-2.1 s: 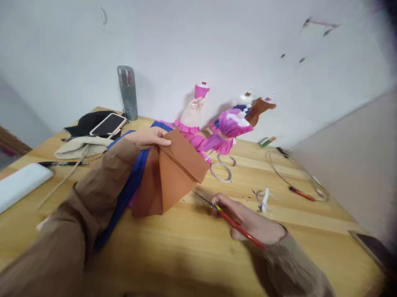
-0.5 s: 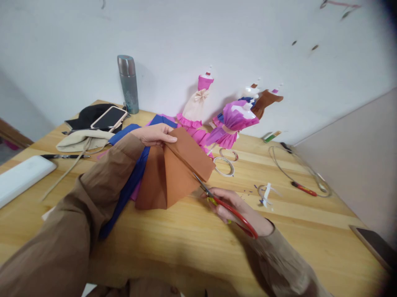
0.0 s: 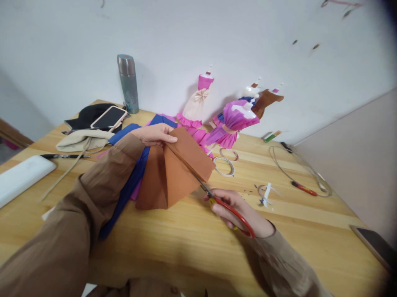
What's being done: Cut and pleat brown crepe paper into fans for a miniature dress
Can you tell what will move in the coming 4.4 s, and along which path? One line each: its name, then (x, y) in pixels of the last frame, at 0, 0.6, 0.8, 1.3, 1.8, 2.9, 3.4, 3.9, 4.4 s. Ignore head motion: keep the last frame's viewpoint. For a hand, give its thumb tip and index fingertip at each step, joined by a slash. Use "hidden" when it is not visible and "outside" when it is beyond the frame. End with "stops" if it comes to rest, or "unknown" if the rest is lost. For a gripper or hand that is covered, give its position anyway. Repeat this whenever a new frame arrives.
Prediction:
red and yellow scissors: (218, 202) (221, 206) (217, 204) (212, 203) (211, 203) (208, 200) stops
left hand: (179, 143)/(180, 143) (181, 146)/(184, 147) (183, 148)/(185, 150) (185, 151)/(185, 152) (184, 150)/(185, 152) (189, 155)/(189, 156) (189, 156)/(188, 157) (189, 156)/(188, 156) (192, 150)/(184, 154)
right hand: (208, 205)/(205, 204) (218, 216)/(205, 207) (212, 211)/(203, 205) (210, 208)/(203, 207) (204, 206)/(201, 207) (204, 204)/(203, 207) (203, 204)/(203, 205) (199, 202)/(206, 208) (198, 202)/(208, 207)

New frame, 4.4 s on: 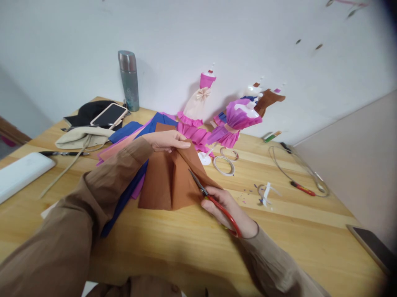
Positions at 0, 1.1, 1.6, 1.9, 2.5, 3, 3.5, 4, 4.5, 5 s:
red and yellow scissors: (210, 199) (213, 200) (212, 200) (211, 200) (209, 198) (211, 197) (209, 197) (208, 194) (208, 193) (207, 191)
left hand: (194, 148)/(185, 153) (179, 161)/(192, 152) (181, 161)/(187, 155) (182, 162)/(188, 157) (182, 163)/(188, 159) (182, 163)/(190, 157) (184, 163)/(188, 160) (186, 168)/(192, 163) stops
right hand: (199, 201)/(208, 206) (210, 198)/(209, 206) (210, 200)/(209, 206) (210, 199)/(205, 204) (205, 194)/(204, 201) (207, 194)/(207, 202) (207, 193)/(206, 201) (204, 191)/(203, 199) stops

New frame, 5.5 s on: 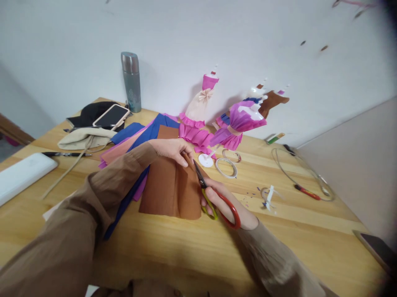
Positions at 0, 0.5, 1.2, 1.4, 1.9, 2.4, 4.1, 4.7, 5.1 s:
red and yellow scissors: (207, 191) (207, 188) (207, 188) (207, 187) (207, 187) (208, 185) (219, 206) (220, 207) (216, 216)
long brown crepe paper sheet: (171, 179) (171, 179) (171, 179) (171, 179) (170, 180) (169, 181) hidden (136, 149) (140, 147)
stack of blue and pink crepe paper sheets: (136, 185) (136, 185) (136, 185) (136, 185) (136, 185) (136, 185) hidden (114, 188) (118, 175)
right hand: (205, 189)/(203, 197) (205, 183)/(203, 192) (205, 182)/(204, 192) (203, 183)/(203, 193) (205, 182)/(201, 191) (203, 179)/(203, 191) (206, 208)/(210, 210) (206, 208)/(211, 210) (201, 221)/(207, 220)

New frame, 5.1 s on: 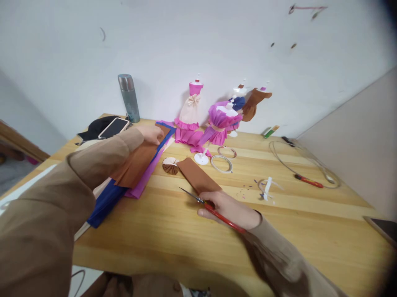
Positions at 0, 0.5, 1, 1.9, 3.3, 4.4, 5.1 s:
red and yellow scissors: (209, 207) (194, 213) (189, 211) (188, 215) stops
short brown crepe paper piece: (198, 177) (204, 180) (207, 148) (199, 142) (206, 167) (201, 180) (200, 188)
stack of blue and pink crepe paper sheets: (120, 174) (122, 157) stops
right hand: (196, 212)/(203, 212) (188, 219)/(185, 200) (191, 219)/(182, 195) (205, 189)/(209, 196) (211, 164)/(213, 163) (198, 174)/(200, 173) (204, 170)/(205, 169)

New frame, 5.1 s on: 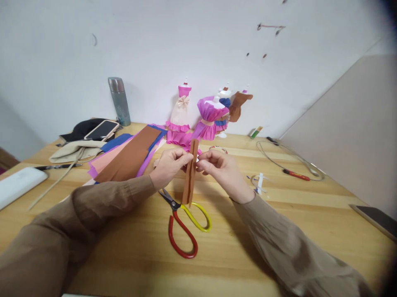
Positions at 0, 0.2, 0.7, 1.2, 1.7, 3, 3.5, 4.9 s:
short brown crepe paper piece: (191, 172) (200, 174) (206, 159) (213, 163) (208, 161) (201, 160) (198, 168) (197, 183)
left hand: (197, 156)/(190, 165) (197, 159)/(190, 167) (183, 148)/(185, 147) unknown
right hand: (196, 162)/(197, 163) (196, 165)/(196, 165) (233, 145)/(225, 143) (226, 141)/(211, 143) (230, 144)/(228, 144) (225, 153)/(226, 153) (224, 163)/(224, 162) (212, 167)/(216, 171)

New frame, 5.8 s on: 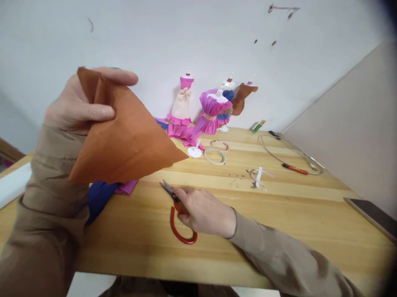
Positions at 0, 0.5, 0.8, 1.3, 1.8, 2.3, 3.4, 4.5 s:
red and yellow scissors: (179, 208) (199, 184) (207, 169) (207, 161) stops
short brown crepe paper piece: (121, 136) (132, 156) (142, 175) (180, 206) (189, 211) (188, 187) (184, 185) (186, 176)
small brown and cream pleated fan: hidden (171, 161) (170, 160) (170, 160) (170, 160) hidden (165, 150) (165, 150)
right hand: (184, 214)/(174, 197) (201, 187)/(199, 177) (208, 170)/(209, 168) (192, 184)/(185, 169) (195, 185)/(193, 183) (199, 170)/(198, 165) (201, 214)/(195, 203) (205, 186)/(208, 184)

